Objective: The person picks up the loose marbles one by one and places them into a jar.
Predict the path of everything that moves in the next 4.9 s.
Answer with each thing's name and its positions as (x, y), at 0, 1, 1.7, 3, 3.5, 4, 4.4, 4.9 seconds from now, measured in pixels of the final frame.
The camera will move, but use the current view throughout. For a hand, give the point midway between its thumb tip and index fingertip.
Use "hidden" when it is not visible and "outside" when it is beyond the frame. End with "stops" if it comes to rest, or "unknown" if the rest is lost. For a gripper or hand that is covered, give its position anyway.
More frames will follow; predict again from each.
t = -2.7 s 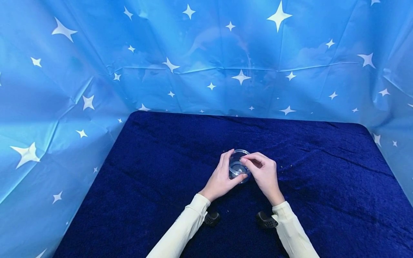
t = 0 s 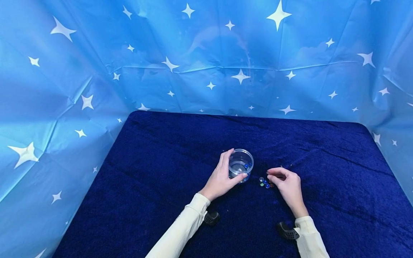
amber glass marble: (270, 181) (269, 180) (270, 179) (261, 157) (256, 156) (248, 156) (244, 157) (241, 158)
right hand: (250, 169) (251, 173) (253, 170) (247, 154) (241, 154) (234, 153) (230, 154) (228, 155)

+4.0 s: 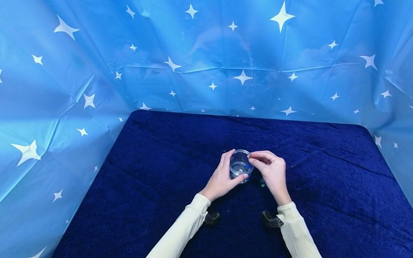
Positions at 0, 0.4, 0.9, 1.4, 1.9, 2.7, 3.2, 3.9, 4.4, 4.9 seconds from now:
amber glass marble: (249, 156) (245, 158) (243, 159) (242, 160) (241, 160) (240, 160) (240, 160) (240, 160) hidden hidden
right hand: (235, 154) (231, 155) (229, 155) (228, 156) (227, 156) (226, 156) (226, 156) (226, 156) (230, 155) (232, 156)

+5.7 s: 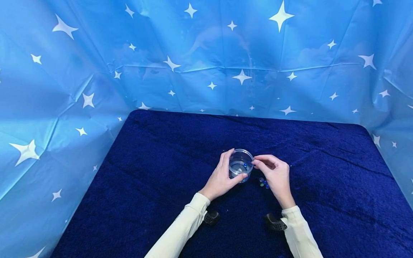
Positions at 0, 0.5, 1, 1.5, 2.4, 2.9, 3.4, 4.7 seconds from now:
orange-red glass marble: hidden (272, 186) (272, 186) (272, 186) (271, 185) (271, 183) (271, 178) (254, 161)
right hand: (239, 156) (247, 160) (251, 169) (254, 174) (253, 178) (253, 175) (255, 172) (240, 157)

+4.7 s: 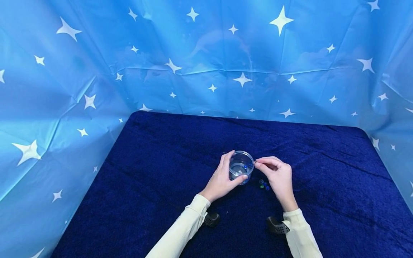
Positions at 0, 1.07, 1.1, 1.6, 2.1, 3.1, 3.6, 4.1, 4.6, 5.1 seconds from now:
orange-red glass marble: (255, 163) (244, 162) stops
right hand: (240, 158) (231, 158) stops

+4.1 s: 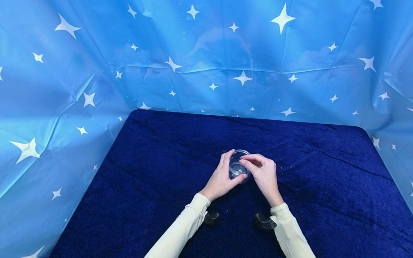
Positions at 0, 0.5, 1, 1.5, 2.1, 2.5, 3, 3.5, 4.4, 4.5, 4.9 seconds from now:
right hand: (227, 156) (227, 156) (228, 156) (230, 156) (236, 155) (240, 156) (243, 157) (245, 162) (248, 171) stops

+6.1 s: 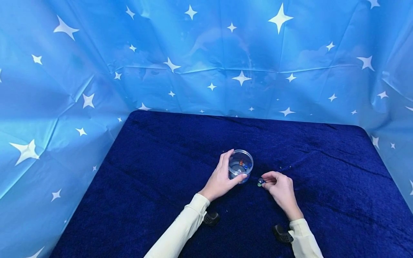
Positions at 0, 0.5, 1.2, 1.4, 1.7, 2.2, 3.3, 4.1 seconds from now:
blue glass marble: (263, 182) (264, 179) (265, 169) (263, 167) (259, 164) (257, 161) (249, 161) (245, 160)
right hand: (247, 175) (248, 173) (250, 163) (249, 161) (245, 159) (241, 157) (235, 156) (231, 156)

